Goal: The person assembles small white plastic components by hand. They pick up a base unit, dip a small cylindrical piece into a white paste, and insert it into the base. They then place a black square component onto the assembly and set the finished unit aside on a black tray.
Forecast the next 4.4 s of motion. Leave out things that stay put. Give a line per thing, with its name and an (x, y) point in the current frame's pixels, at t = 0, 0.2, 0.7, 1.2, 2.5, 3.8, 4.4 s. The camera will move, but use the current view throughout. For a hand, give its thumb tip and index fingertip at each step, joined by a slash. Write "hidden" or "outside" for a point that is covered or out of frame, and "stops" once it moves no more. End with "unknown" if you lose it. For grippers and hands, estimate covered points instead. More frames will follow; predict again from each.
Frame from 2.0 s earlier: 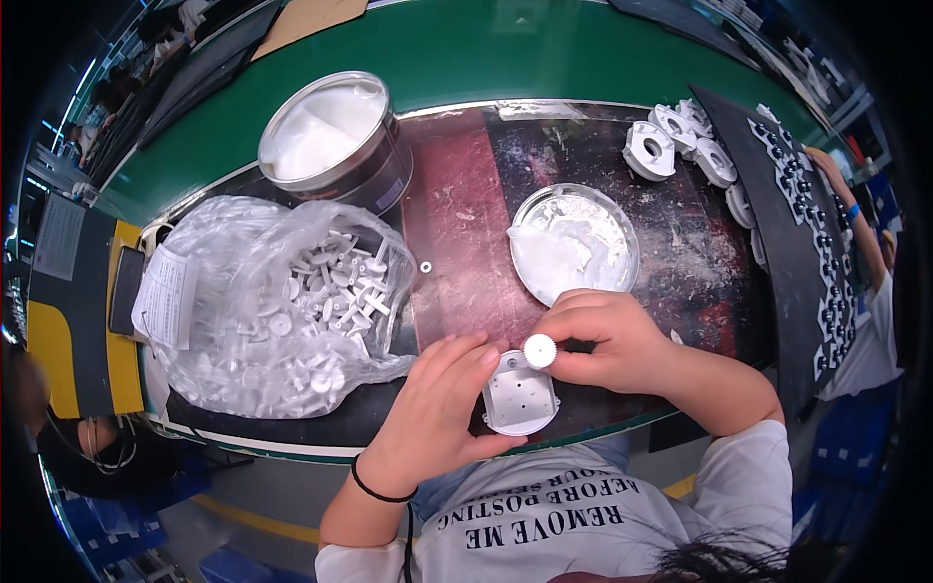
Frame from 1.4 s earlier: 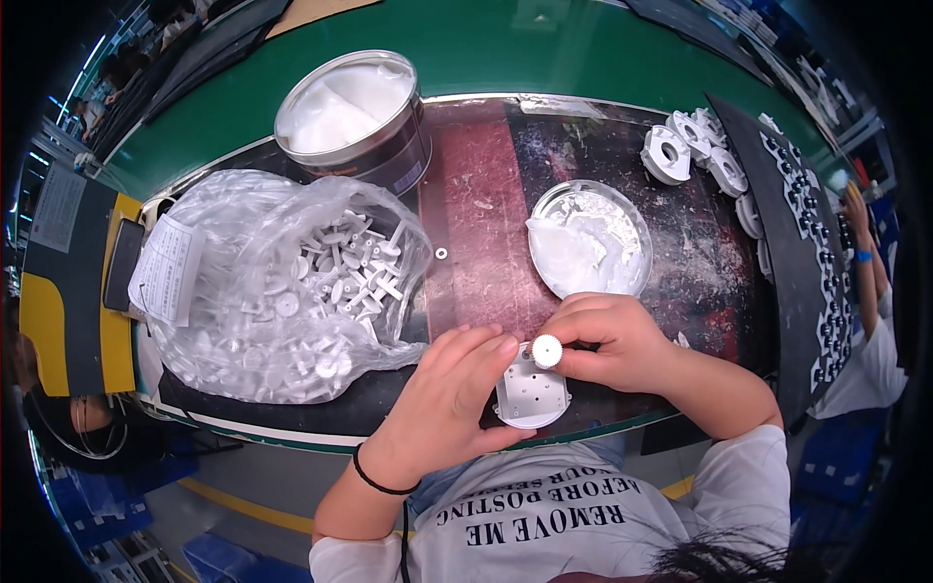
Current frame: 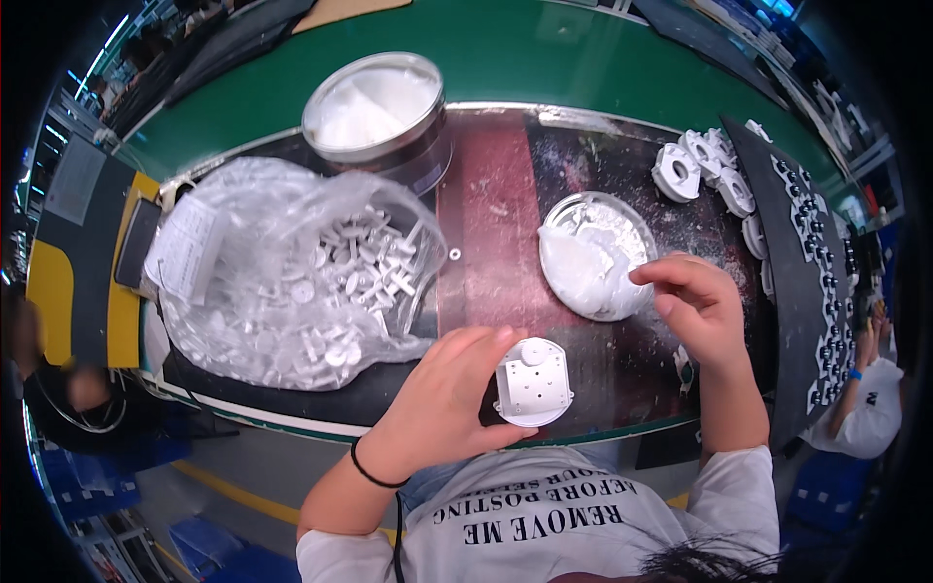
white round plastic base with metal plate: (534, 383) (600, 229) (508, 67) (541, 20) stops
white plastic pin with disc head: (534, 353) (582, 180) (493, 50) (568, 25) (568, 25) hidden hidden
white round plastic base: (676, 172) (676, 172) (676, 172) (678, 174) (537, 395) stops
square metal plate with black knob: (813, 396) (813, 396) (813, 396) (813, 396) (813, 396) (808, 393) (752, 422)
left hand: (525, 423)/(516, 317) (569, 296)/(543, 140) (519, 86)/(469, 36) (636, 209)/(670, 92) (406, 239)/(394, 222) (381, 256)/(378, 216) (579, 409)/(601, 373)
right hand: (656, 306)/(637, 277) (704, 273)/(693, 253) (725, 224)/(725, 204) (668, 206)/(675, 190) (659, 277)/(656, 262) (798, 410)/(819, 390) (730, 434)/(788, 404)

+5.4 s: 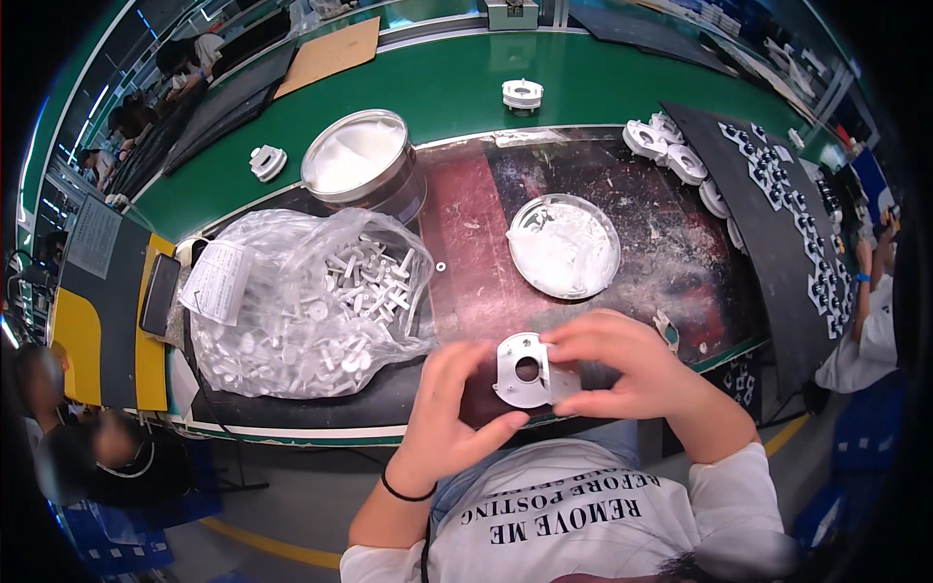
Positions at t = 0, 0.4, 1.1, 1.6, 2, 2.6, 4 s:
square metal plate with black knob: (560, 373) (515, 364) (516, 361) (515, 361) (513, 356) stops
white round plastic base: (522, 95) (522, 95) (522, 95) (522, 95) (522, 95) (440, 105) (637, 173)
left hand: (523, 420)/(487, 340) (542, 407)/(495, 320) (546, 407)/(500, 328) (547, 408)/(503, 328) (549, 406)/(488, 324) (548, 409)/(495, 328) (534, 403)/(484, 324)
right hand: (566, 410)/(549, 360) (539, 400)/(522, 366) (542, 406)/(523, 378) (546, 406)/(526, 384) (544, 319)/(538, 296) (457, 138)/(465, 119) (541, 396)/(525, 377)

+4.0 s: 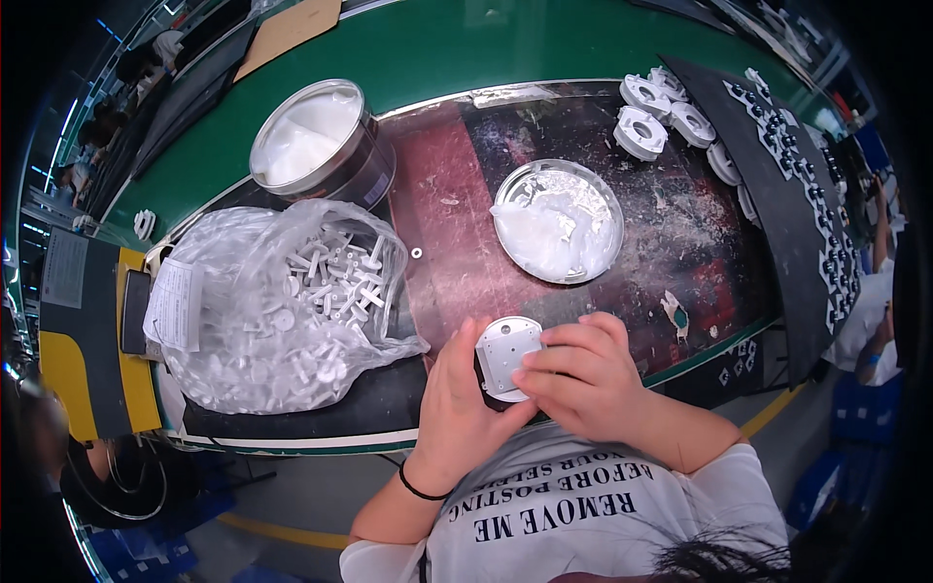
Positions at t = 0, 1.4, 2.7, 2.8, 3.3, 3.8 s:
white round plastic base: (510, 359) (530, 355) (530, 355) (530, 355) (530, 355) (506, 368)
white plastic pin with disc head: hidden (521, 374) (612, 228) (612, 228) (629, 226) (519, 324)
left hand: (532, 397)/(470, 319) (558, 397)/(521, 350) (445, 367)/(436, 355) (443, 367)/(435, 356) (454, 373)/(439, 350) (522, 410)/(473, 311)
right hand: (539, 393)/(520, 376) (552, 374)/(544, 355) (630, 240)/(626, 229) (629, 241)/(626, 229) (638, 244)/(637, 229) (525, 341)/(517, 319)

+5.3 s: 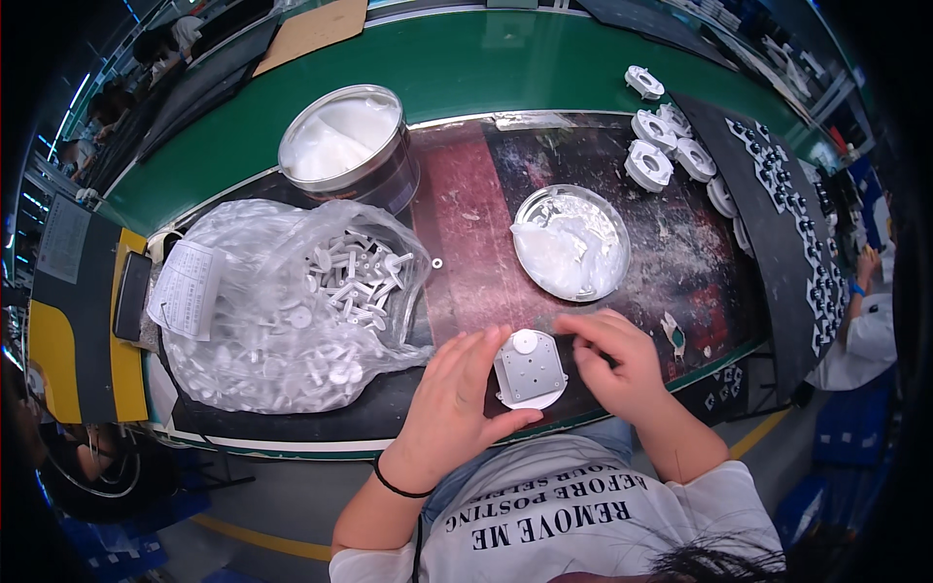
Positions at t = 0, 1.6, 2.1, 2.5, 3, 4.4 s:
white round plastic base: (529, 372) (357, 99) stops
square metal plate with black knob: (529, 369) (209, 166) stops
white plastic pin with disc head: (525, 341) (339, 94) (339, 94) (339, 94) (339, 94) hidden
white round plastic base: (643, 82) (564, 80) (598, 88) (521, 382) (528, 374) (561, 354)
left hand: (534, 417)/(500, 326) (567, 92)/(564, 67) (579, 114)/(587, 62) (525, 418)/(482, 388) (539, 410)/(506, 386) (424, 353)/(424, 335)
right hand: (580, 351)/(562, 326) (645, 377)/(639, 363) (658, 365)/(654, 355) (655, 368)/(651, 361) (660, 360)/(655, 352) (831, 308)/(836, 297)

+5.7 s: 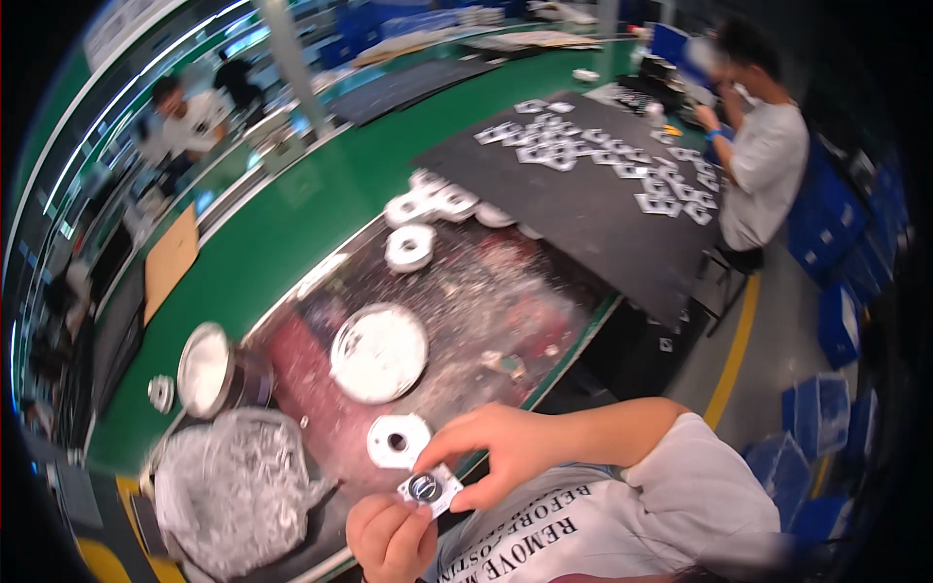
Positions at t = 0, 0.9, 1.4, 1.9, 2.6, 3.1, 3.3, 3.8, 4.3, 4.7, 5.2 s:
square metal plate with black knob: (429, 490) (400, 408) (398, 456) (400, 446) stops
white plastic pin with disc head: hidden hidden hidden hidden hidden hidden hidden (270, 445) (389, 446) (409, 337) (411, 335)
left hand: (430, 504)/(429, 508) (454, 462)/(355, 446) (447, 464)/(365, 428) (448, 464)/(364, 428) (445, 461)/(360, 423) (327, 474)/(302, 451) (302, 450)/(289, 434) (293, 445)/(277, 427) (422, 463)/(388, 436) (369, 478)/(350, 463) (366, 481)/(353, 468)
right hand: (462, 505)/(421, 461) (435, 431)/(384, 390) (438, 456)/(392, 449) (442, 459)/(407, 446) (439, 455)/(412, 441) (476, 432)/(456, 396) (487, 424)/(474, 396) (482, 423)/(473, 407) (425, 434)/(412, 426) (448, 326)/(437, 318) (453, 327)/(439, 321)

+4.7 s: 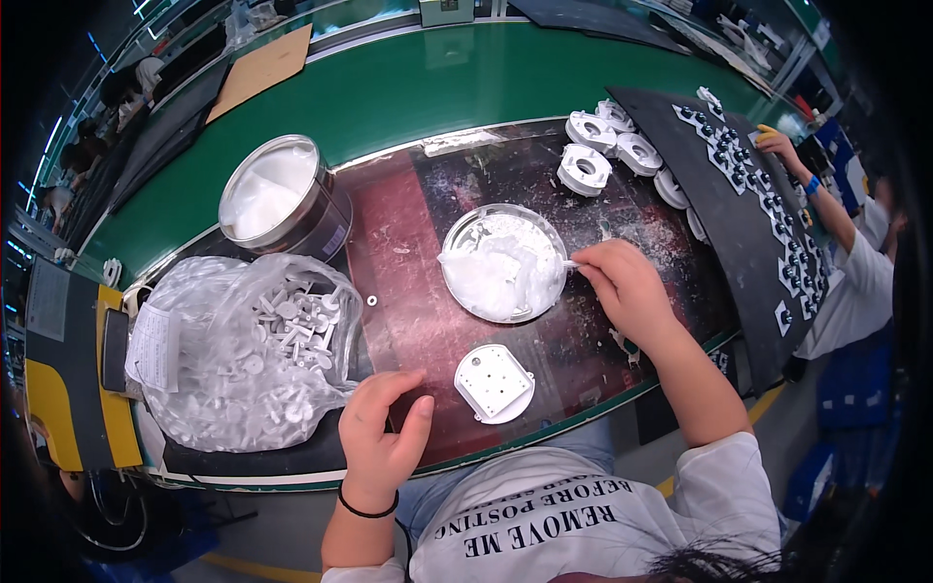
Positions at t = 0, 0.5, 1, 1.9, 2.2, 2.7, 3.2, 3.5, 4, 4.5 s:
white round plastic base: (494, 385) (494, 385) (494, 385) (494, 385) (495, 385) (492, 389) (492, 390) (461, 237) (393, 116) (380, 118)
square metal plate with black knob: (494, 382) (494, 382) (494, 382) (494, 382) (494, 383) (491, 387) (492, 386) (462, 231) (392, 110) (377, 110)
white plastic pin with disc head: (566, 264) (560, 261) (561, 265) (545, 336) (483, 353) (487, 355) (478, 363) (444, 195) (380, 101) (365, 100)
left hand: (427, 401)/(415, 376) (421, 403)/(415, 383) (422, 401)/(417, 386) (513, 434)/(434, 343) (509, 421)/(443, 336) (510, 422)/(453, 338) (510, 425)/(452, 339) (485, 284)/(421, 166) (415, 122)/(359, 97) (595, 205)/(591, 168)
right hand: (587, 270)/(582, 256) (584, 273)/(576, 259) (580, 277)/(579, 262) (542, 356)/(533, 333) (495, 365)/(483, 345) (502, 362)/(491, 345) (611, 347)/(596, 322) (640, 333)/(632, 321) (633, 346)/(628, 337) (637, 342)/(631, 333)

